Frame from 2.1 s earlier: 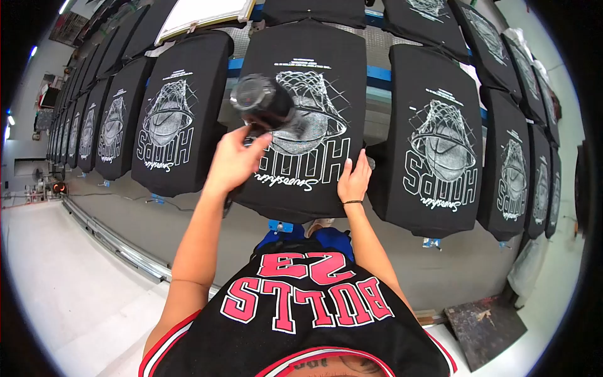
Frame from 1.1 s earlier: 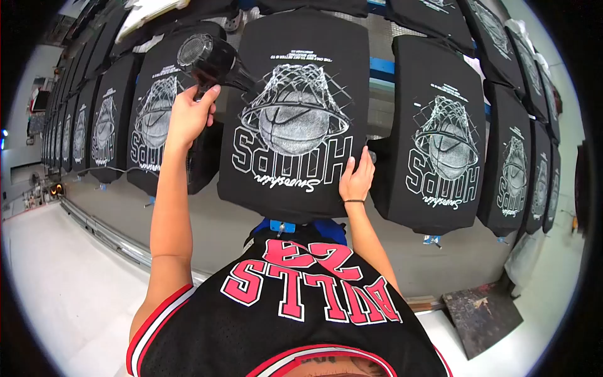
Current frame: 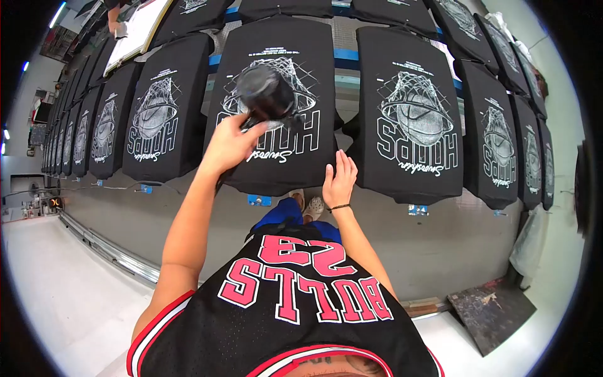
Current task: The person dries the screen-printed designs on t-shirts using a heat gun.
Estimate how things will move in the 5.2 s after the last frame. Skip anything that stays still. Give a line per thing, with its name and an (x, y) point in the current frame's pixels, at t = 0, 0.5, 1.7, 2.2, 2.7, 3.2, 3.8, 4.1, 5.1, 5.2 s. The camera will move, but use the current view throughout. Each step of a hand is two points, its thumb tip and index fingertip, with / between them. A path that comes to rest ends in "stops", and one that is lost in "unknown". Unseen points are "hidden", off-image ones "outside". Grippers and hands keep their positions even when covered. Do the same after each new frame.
black hair-dryer-style heat gun: (268, 94) (244, 78) (396, 47) (419, 147) (481, 112) (401, 119) (488, 137) (475, 111) (483, 139) (484, 125)
left hand: (268, 126)/(263, 126) (244, 105)/(241, 105) (396, 70)/(384, 76) (426, 175)/(413, 173) (480, 134)/(468, 134) (406, 146)/(395, 153) (486, 163)/(475, 157) (476, 137)/(465, 135) (486, 163)/(473, 160) (486, 149)/(476, 147)

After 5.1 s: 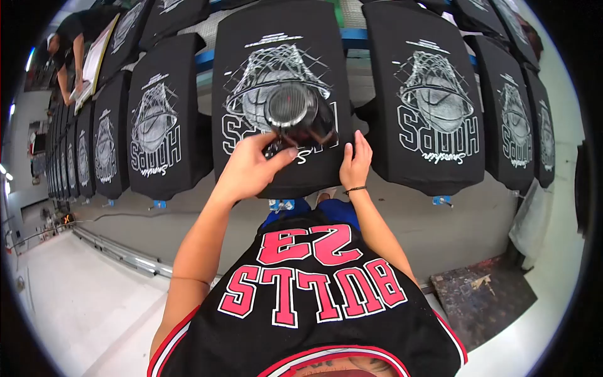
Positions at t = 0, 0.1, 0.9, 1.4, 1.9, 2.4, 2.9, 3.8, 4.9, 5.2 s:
black hair-dryer-style heat gun: (300, 113) (303, 89) (237, 89) (225, 56) outside (193, 44) (238, 84) (214, 14) (316, 10) (408, 17)
left hand: (295, 151)/(287, 148) (302, 127)/(293, 127) (248, 121)/(246, 123) (232, 84)/(230, 88) (261, 21)/(257, 29) (198, 66)/(198, 75) (247, 118)/(247, 115) (220, 33)/(217, 40) (319, 40)/(309, 47) (406, 39)/(394, 46)
right hand: (348, 144)/(357, 131) (352, 147)/(362, 134) (339, 133)/(353, 117) (339, 123)/(353, 112) (339, 120)/(352, 109) (338, 120)/(352, 107) (339, 121)/(352, 108) (337, 121)/(351, 108) (415, 171)/(408, 166) (473, 155)/(472, 149)

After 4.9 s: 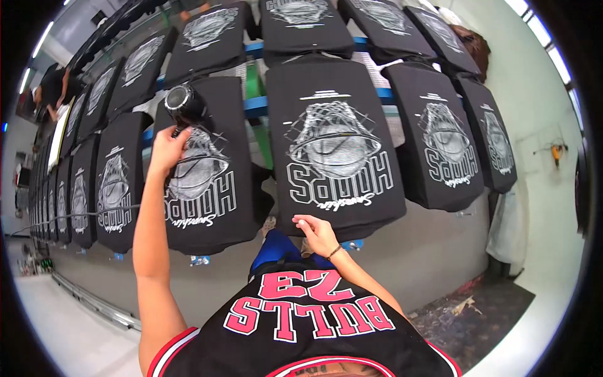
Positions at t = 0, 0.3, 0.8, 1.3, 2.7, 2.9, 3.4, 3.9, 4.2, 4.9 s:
black hair-dryer-style heat gun: (187, 105) (249, 87) (280, 174) (410, 141) (377, 153) (326, 175) (324, 141) (380, 117) (309, 117) (350, 64)
left hand: (190, 129)/(188, 135) (247, 109)/(239, 118) (286, 202)/(278, 207) (414, 171)/(398, 170) (382, 182)/(372, 184) (339, 204)/(327, 207) (331, 170)/(321, 176) (390, 147)/(369, 142) (326, 145)/(315, 149) (358, 86)/(349, 93)
right hand: (299, 222)/(295, 218) (373, 193)/(372, 187) (396, 181)/(402, 173) (407, 195)/(412, 184) (404, 193)/(408, 181) (396, 184)/(401, 172) (397, 178)/(399, 169) (398, 180)/(402, 169) (393, 165)/(397, 155) (396, 164)/(398, 154)

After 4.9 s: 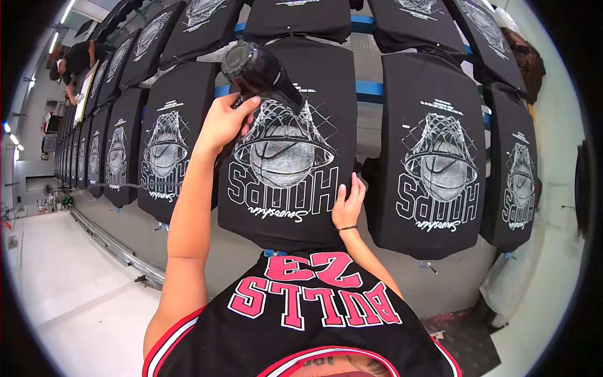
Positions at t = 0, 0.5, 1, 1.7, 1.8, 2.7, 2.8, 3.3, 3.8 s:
black hair-dryer-style heat gun: (256, 71) (188, 138) (281, 140) (248, 47) (231, 55) (291, 85) (288, 64) (244, 183) (286, 288)
left hand: (259, 99)/(257, 106) (195, 163)/(195, 166) (277, 178)/(277, 172) (255, 69)/(250, 80) (237, 78)/(232, 89) (290, 121)/(282, 127) (291, 97)/(282, 97) (249, 213)/(246, 215) (290, 308)/(284, 305)
right hand: (342, 186)/(354, 173) (341, 184)/(355, 171) (343, 182)/(355, 172) (341, 182)/(353, 174) (341, 182)/(354, 175) (343, 185)/(359, 174) (342, 185)/(359, 174) (348, 188)/(365, 177) (365, 277)/(363, 276)

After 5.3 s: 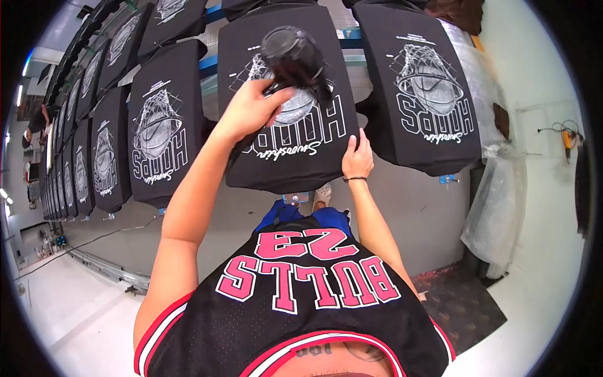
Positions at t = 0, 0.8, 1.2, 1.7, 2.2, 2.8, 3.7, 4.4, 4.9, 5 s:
black hair-dryer-style heat gun: (294, 58) (191, 122) (306, 101) (233, 87) (200, 93) (249, 59) (293, 29) (268, 12) (237, 2) outside
left hand: (292, 92)/(283, 102) (199, 153)/(196, 157) (302, 137)/(293, 138) (238, 119)/(233, 128) (204, 124)/(205, 124) (243, 92)/(244, 89) (289, 59)/(282, 60) (275, 30)/(270, 40) (248, 14)/(243, 23) (267, 7)/(263, 16)
right hand: (353, 136)/(362, 128) (353, 130)/(360, 122) (358, 134)/(364, 124) (355, 135)/(365, 122) (351, 120)/(358, 112) (356, 125)/(360, 120) (354, 102)/(354, 99) (347, 84)/(346, 84) (343, 70)/(342, 71) (344, 71)/(343, 71)

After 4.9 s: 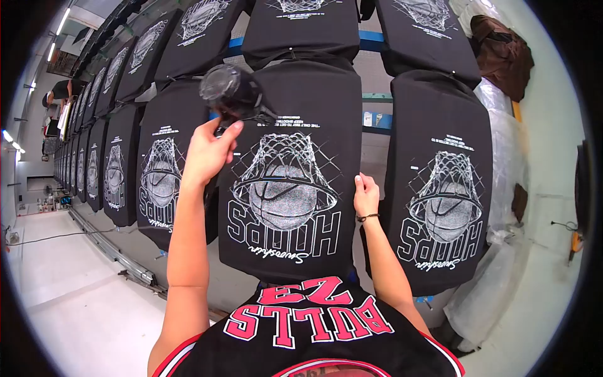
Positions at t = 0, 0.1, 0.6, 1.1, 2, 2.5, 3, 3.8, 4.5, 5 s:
black hair-dryer-style heat gun: (233, 94) (261, 87) (206, 119) (178, 188) (322, 139) (221, 216) (224, 288) (437, 302) (518, 246) (438, 272)
left hand: (242, 123)/(239, 125) (266, 118)/(263, 123) (215, 146)/(215, 154) (182, 213)/(184, 212) (311, 172)/(297, 177) (232, 246)/(230, 241) (234, 307)/(231, 306) (419, 323)/(411, 318) (506, 270)/(494, 265) (430, 297)/(418, 296)
right hand: (356, 175)/(357, 171) (357, 176)/(357, 171) (357, 172)/(358, 167) (358, 179)/(360, 174) (353, 236)/(356, 228) (350, 218)/(352, 208) (344, 246)/(348, 236) (475, 286)/(474, 283) (475, 270)/(479, 262) (477, 254)/(481, 245)

